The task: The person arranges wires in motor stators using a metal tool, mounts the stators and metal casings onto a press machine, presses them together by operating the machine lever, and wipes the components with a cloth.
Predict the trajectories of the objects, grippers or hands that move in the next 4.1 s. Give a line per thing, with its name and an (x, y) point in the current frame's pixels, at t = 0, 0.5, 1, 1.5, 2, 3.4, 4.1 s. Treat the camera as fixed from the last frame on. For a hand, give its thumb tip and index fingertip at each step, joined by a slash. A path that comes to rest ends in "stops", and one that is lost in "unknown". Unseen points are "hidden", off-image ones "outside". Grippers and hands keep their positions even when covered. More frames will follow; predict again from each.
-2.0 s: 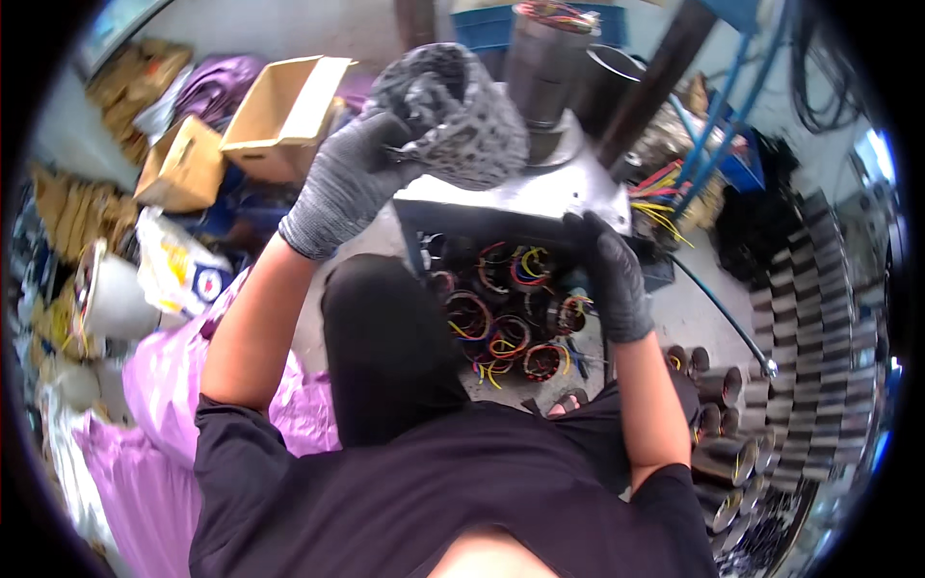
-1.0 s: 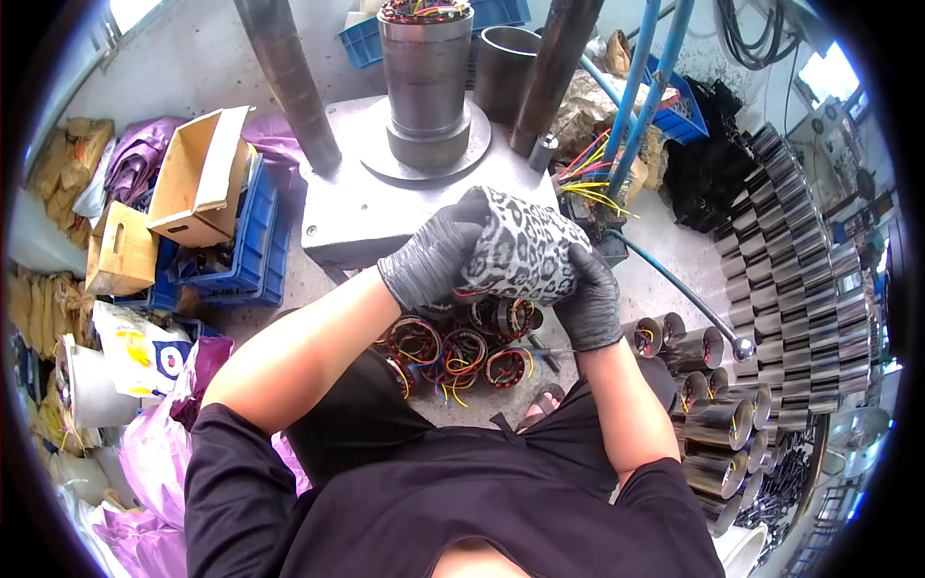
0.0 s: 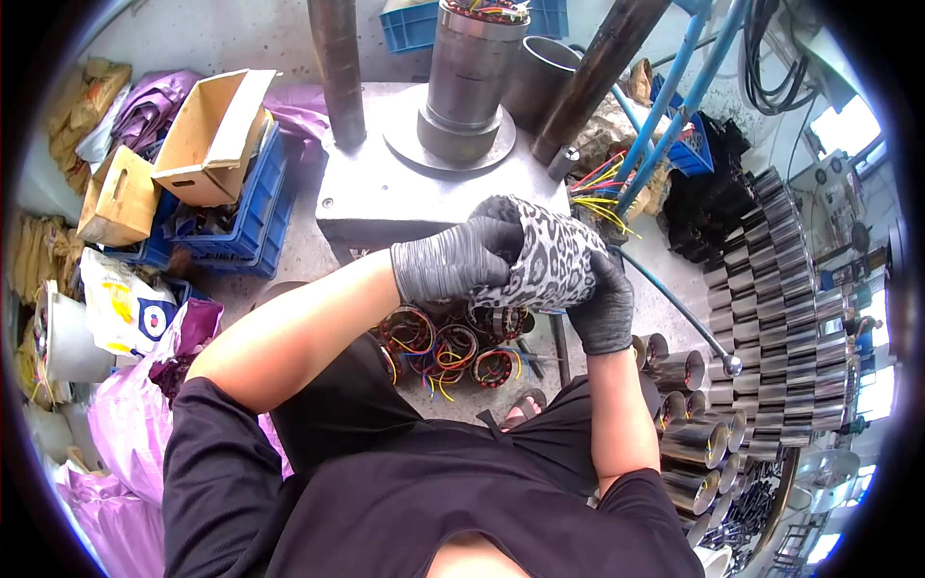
leopard-print cloth: (541, 256) (532, 263) (525, 243) (545, 234) (537, 234) (549, 172) (566, 254)
shiny steel motor casing: (541, 259) (524, 266) (489, 238) (507, 226) (505, 227) (541, 208) (526, 163)
left hand: (519, 291)/(551, 256) (514, 245)/(541, 245) (483, 190)/(511, 194) (469, 248)/(481, 194) (454, 234)/(482, 206) (512, 182)/(528, 153) (554, 314)/(577, 220)
right hand: (600, 256)/(575, 227) (591, 262)/(577, 245) (575, 256)/(561, 234) (596, 239)/(577, 223) (616, 230)/(601, 215) (585, 201)/(603, 164) (568, 254)/(567, 229)

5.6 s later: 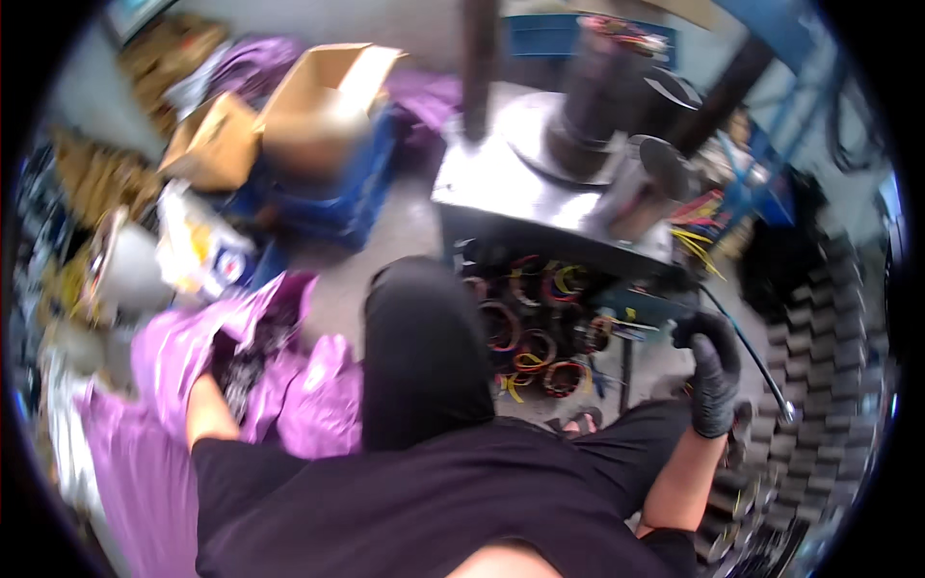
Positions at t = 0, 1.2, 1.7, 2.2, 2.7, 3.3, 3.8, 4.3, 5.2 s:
shiny steel motor casing: (639, 188) (639, 188) (639, 188) (639, 188) (701, 104) (723, 30) (656, 2) (658, 8) (658, 14)
blue press lever with metal ball knob: (752, 351) hidden hidden hidden (774, 284) (763, 311) (755, 323) (754, 321) (718, 351)
left hand: (239, 375)/(231, 375) (559, 144)/(577, 134) (674, 441)/(687, 440) (645, 278)/(660, 268) (640, 155)/(642, 120) (687, 34)/(684, 4) outside outside (568, 114)/(540, 74)
right hand: (697, 341)/(697, 315) (836, 260)/(854, 246) (805, 182)/(805, 182) unknown

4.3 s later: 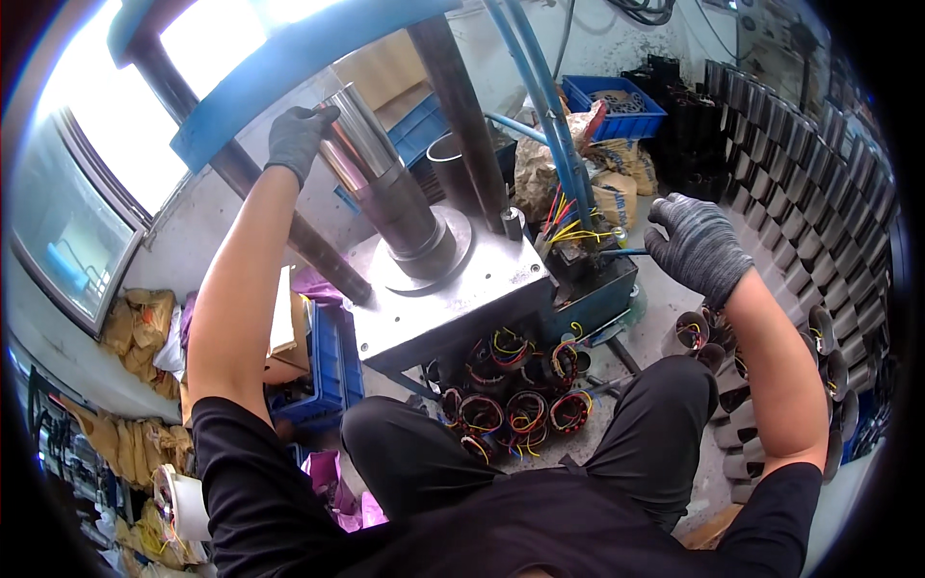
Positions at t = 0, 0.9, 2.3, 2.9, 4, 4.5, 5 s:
shiny steel motor casing: (356, 139) (380, 180) stops
blue press lever with metal ball knob: (633, 251) (633, 298) (632, 298) (636, 296) (633, 296) stops
left hand: (334, 112)/(325, 127) (401, 239)/(365, 227) (432, 247)/(398, 227) stops
right hand: (650, 229)/(660, 223) (658, 370)/(674, 365) (671, 359)/(681, 353) (683, 370)/(681, 362) (672, 363)/(687, 359) (672, 361)/(686, 356) (674, 355)/(676, 346)

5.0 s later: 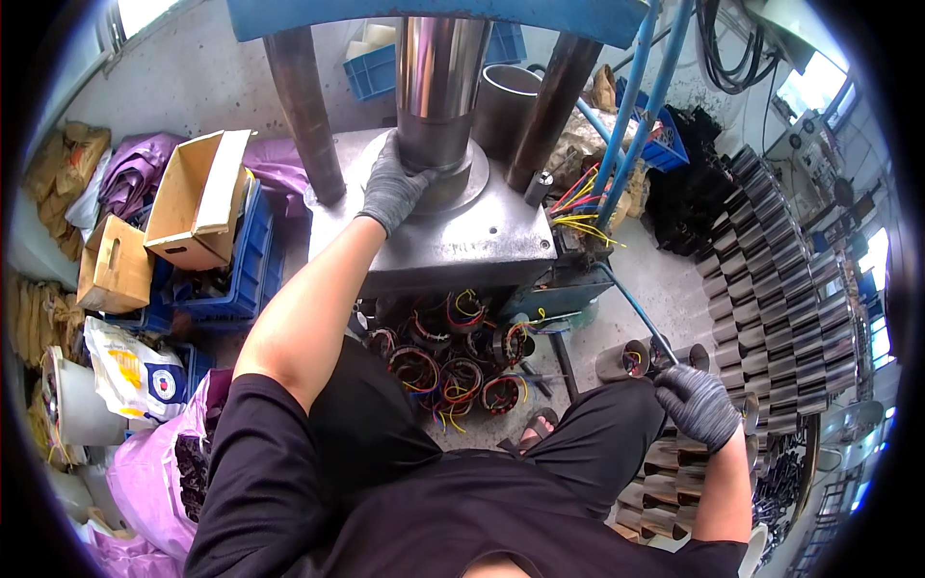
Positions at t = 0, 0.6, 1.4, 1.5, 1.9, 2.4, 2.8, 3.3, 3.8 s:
left hand: (436, 172)/(412, 135) (434, 172)/(410, 134) (435, 172)/(411, 135) (436, 172)/(412, 136) (438, 171)/(411, 135) (440, 170)/(413, 135) (439, 170)/(412, 136) (441, 167)/(414, 134) (479, 195)/(475, 171)
right hand: (663, 392)/(664, 383) (670, 393)/(665, 383) (672, 390)/(664, 380) (674, 388)/(665, 375) (673, 388)/(664, 375) (680, 388)/(667, 373) (674, 390)/(662, 379) (696, 355)/(686, 340) (710, 226)/(742, 193)

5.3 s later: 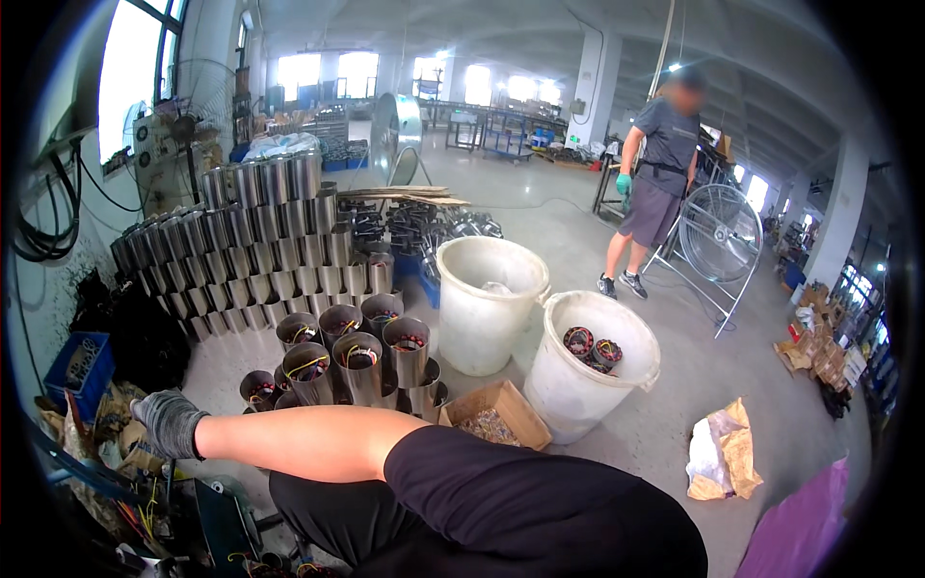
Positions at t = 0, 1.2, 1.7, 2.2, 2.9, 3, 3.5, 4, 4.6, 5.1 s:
right hand: (151, 435)/(151, 420) (176, 487)/(170, 476) (180, 507)/(172, 492) (177, 509)/(179, 494) (170, 495)/(171, 479) (167, 494)/(167, 479) (154, 491)/(154, 482) (154, 493)/(146, 488) (134, 488)/(123, 473) (133, 445)/(134, 435)

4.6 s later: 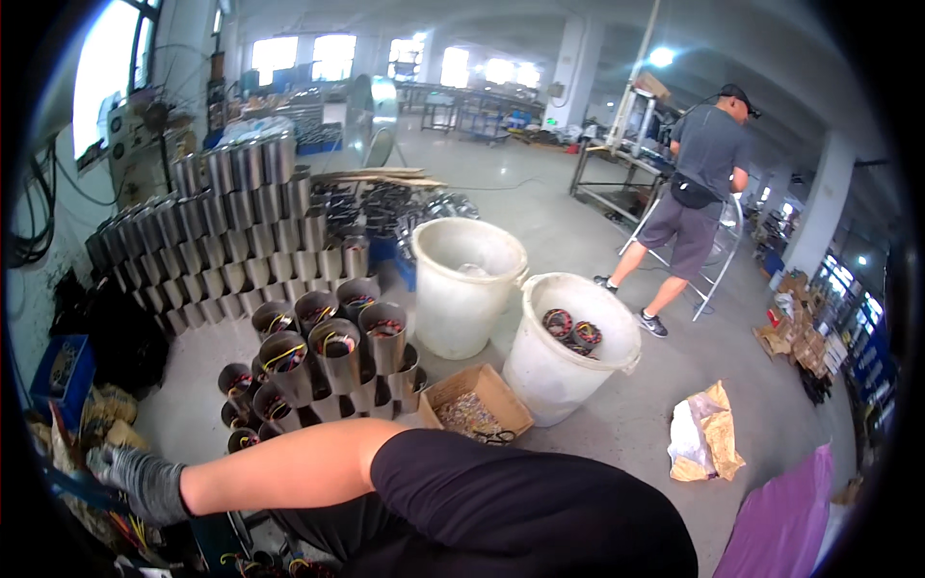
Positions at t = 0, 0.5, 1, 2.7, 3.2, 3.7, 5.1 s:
right hand: (121, 493)/(108, 477) (116, 447)/(116, 435) (110, 457)/(112, 457) unknown

